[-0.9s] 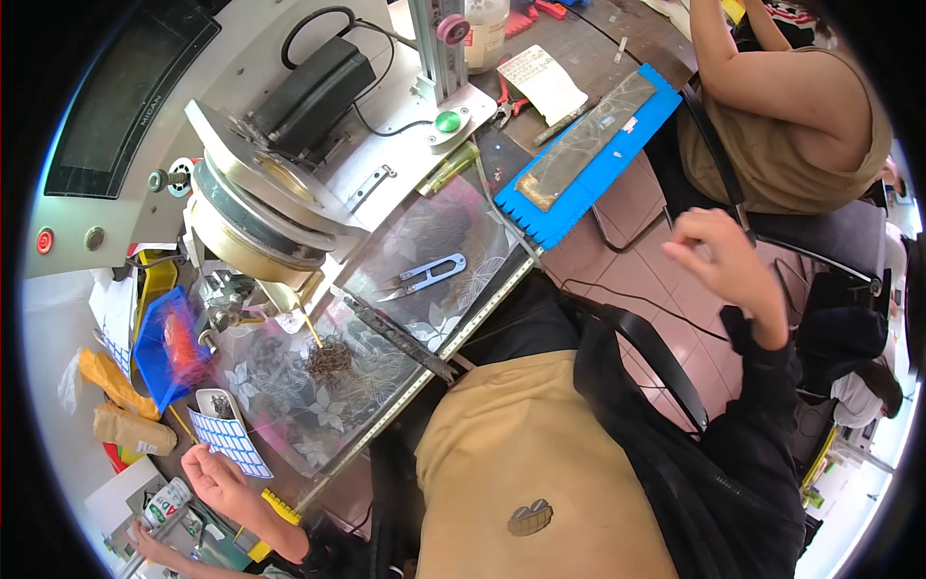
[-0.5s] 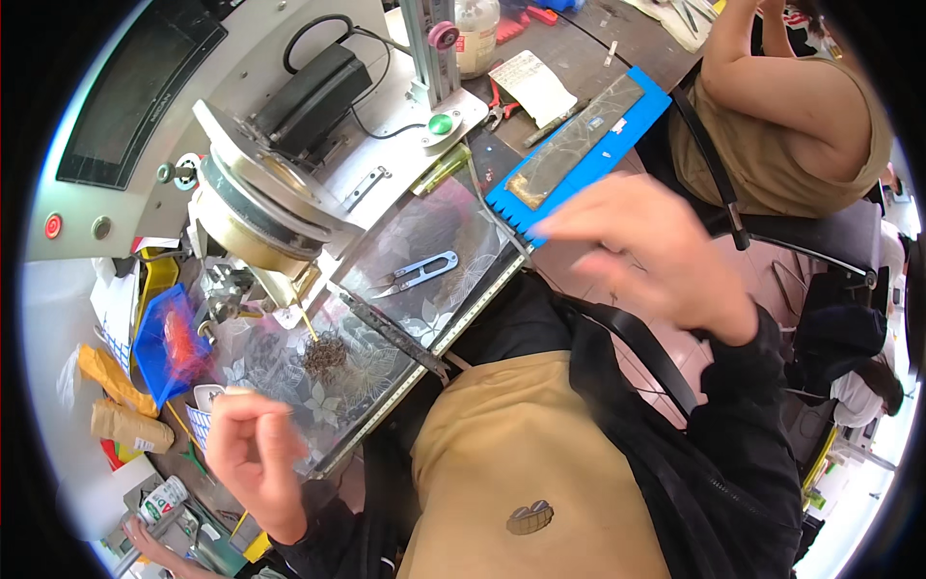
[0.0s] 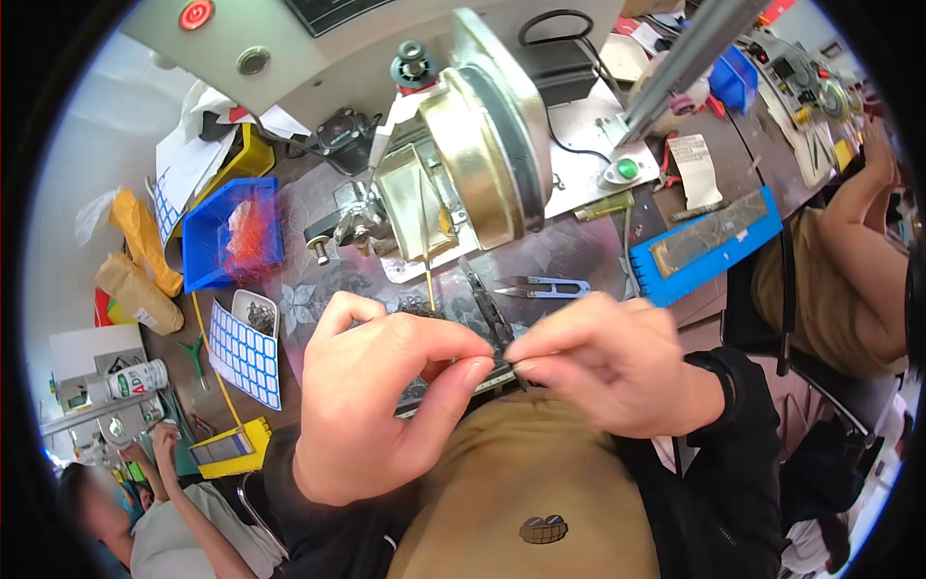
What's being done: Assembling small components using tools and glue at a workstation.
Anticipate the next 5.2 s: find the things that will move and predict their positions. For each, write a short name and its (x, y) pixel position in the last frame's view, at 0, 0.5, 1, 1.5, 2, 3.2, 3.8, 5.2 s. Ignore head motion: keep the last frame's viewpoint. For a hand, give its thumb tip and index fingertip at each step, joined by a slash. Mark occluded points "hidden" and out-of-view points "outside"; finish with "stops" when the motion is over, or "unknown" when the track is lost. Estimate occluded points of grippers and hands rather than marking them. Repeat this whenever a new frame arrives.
fine translucent thread: (501, 359) (587, 139) (532, 161) (470, 189) (406, 223) (672, 75) (704, 88) (858, 146)
left hand: (472, 357)/(472, 359) (313, 260)/(340, 241) (403, 234)/(404, 170) (395, 201)/(410, 173) (315, 277)/(316, 265) (315, 277)/(310, 264) (319, 278)/(320, 269) (332, 248)/(332, 245)
right hand: (517, 377)/(516, 340) (567, 143)/(564, 142) (526, 156)/(518, 156) (518, 157)/(499, 149) (581, 143)/(604, 161) (686, 85)/(708, 128) (703, 105)/(719, 134) (859, 159)/(852, 148)

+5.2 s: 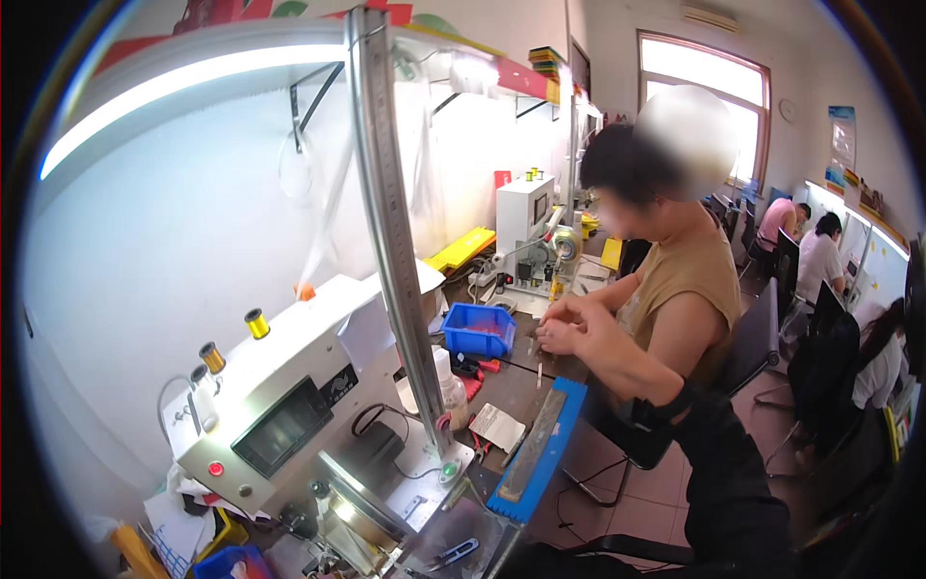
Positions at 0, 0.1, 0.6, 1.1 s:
fine translucent thread: (544, 317) (563, 295) (639, 230) (674, 234)
left hand: outside outside outside/(286, 577) outside
right hand: (547, 326)/(545, 321) (567, 304)/(566, 298) (647, 241)/(646, 237) (680, 242)/(681, 236)

